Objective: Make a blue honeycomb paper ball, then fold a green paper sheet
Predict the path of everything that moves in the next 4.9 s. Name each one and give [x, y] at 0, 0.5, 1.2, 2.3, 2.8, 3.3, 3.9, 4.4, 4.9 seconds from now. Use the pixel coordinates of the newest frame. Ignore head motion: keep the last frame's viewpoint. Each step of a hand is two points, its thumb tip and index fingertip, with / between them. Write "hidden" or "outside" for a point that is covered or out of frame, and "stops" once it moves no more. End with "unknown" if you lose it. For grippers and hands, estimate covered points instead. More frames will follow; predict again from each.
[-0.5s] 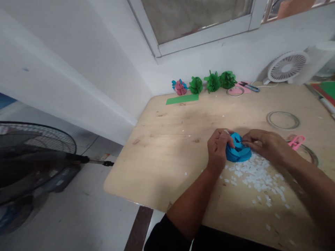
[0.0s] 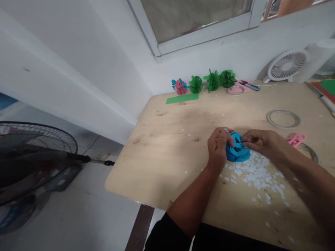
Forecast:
right hand: [241, 143]/[243, 143] [241, 144]/[242, 144] [241, 145]/[244, 148] [247, 137]/[246, 140] [245, 139]/[245, 140] [246, 141]/[244, 144] [244, 144]/[244, 145] [245, 138]/[247, 144] [243, 140]/[245, 144]

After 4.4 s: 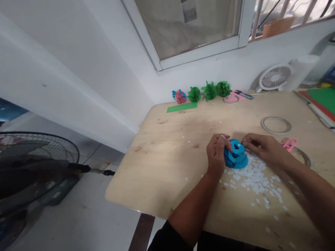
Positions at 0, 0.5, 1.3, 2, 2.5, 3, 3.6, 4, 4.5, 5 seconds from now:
blue honeycomb paper ball: [236, 154] [236, 155] [234, 160] [236, 166] [238, 167] [238, 159] [237, 161] [243, 157] [243, 156] [240, 154]
left hand: [220, 137]/[230, 144] [222, 138]/[231, 142] [217, 133]/[221, 134] [221, 134]/[224, 134] [219, 134]/[223, 133] [215, 134]/[218, 133] [214, 135]/[220, 132] [226, 143]/[232, 131] [230, 148]/[235, 134] [238, 150]/[233, 130]
right hand: [241, 143]/[244, 149] [240, 145]/[242, 149] [234, 148]/[235, 147] [233, 150]/[232, 150] [231, 154]/[229, 150] [237, 146]/[236, 143] [237, 148]/[236, 145] [247, 144]/[243, 138] [247, 140]/[241, 137] [247, 143]/[244, 145]

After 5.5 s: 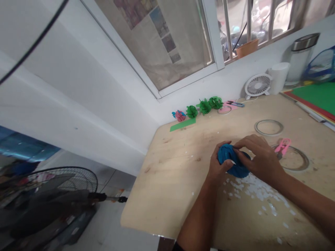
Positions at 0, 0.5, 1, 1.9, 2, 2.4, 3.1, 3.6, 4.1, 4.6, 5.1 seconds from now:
left hand: [231, 163]/[229, 143] [231, 162]/[229, 143] [231, 162]/[229, 143] [225, 156]/[229, 143] [225, 156]/[228, 143] [224, 156]/[228, 143] [225, 156]/[230, 144] [223, 155]/[229, 144] [227, 158]/[230, 145] [227, 157]/[231, 146] [222, 154]/[228, 144]

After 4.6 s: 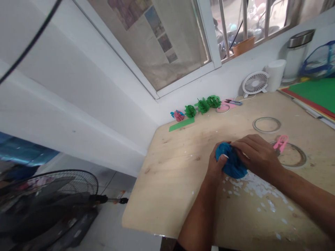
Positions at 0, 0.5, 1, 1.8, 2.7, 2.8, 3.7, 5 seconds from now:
right hand: [234, 147]/[231, 148] [233, 149]/[232, 151] [233, 149]/[233, 151] [233, 149]/[233, 151] [235, 147]/[235, 151] [232, 149]/[234, 151] [233, 148]/[233, 151] [242, 141]/[239, 144]

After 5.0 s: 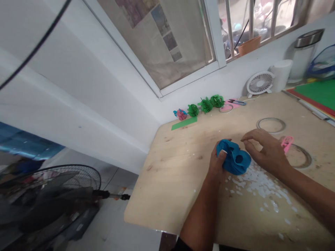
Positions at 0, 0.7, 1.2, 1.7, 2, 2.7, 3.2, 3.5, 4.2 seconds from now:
blue honeycomb paper ball: [234, 157] [231, 155] [230, 153] [229, 152] [229, 152] [229, 152] [230, 153] [231, 153] [224, 152]
left hand: [223, 151]/[230, 141] [221, 150]/[226, 140] [221, 148]/[222, 139] [220, 147]/[221, 139] [226, 148]/[222, 138] [232, 153]/[222, 137] [235, 156]/[224, 138] [234, 155]/[225, 138] [205, 144]/[221, 137]
right hand: [246, 141]/[243, 143] [239, 145]/[237, 147] [231, 153]/[232, 142] [233, 151]/[231, 144] [236, 149]/[234, 146] [236, 149]/[236, 147] [236, 149]/[235, 150] [237, 149]/[236, 150] [241, 141]/[237, 143]

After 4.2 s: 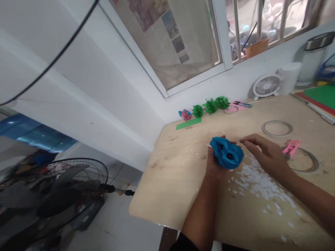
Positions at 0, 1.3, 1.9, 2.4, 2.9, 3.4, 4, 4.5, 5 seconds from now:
blue honeycomb paper ball: [227, 153] [235, 156] [235, 155] [234, 154] [234, 155] [231, 153] [222, 153] [221, 151] [227, 153]
left hand: [209, 144]/[225, 138] [226, 153]/[230, 140] [232, 154]/[228, 139] [237, 155]/[229, 139] [240, 156]/[230, 140] [220, 147]/[225, 139] [203, 145]/[221, 136] [205, 144]/[217, 136] [217, 148]/[222, 137]
right hand: [245, 142]/[241, 144] [243, 148]/[239, 148] [239, 152]/[239, 149] [238, 152]/[239, 149] [239, 151]/[241, 153] [244, 144]/[241, 141] [242, 145]/[237, 146] [235, 153]/[234, 150] [237, 152]/[238, 152]

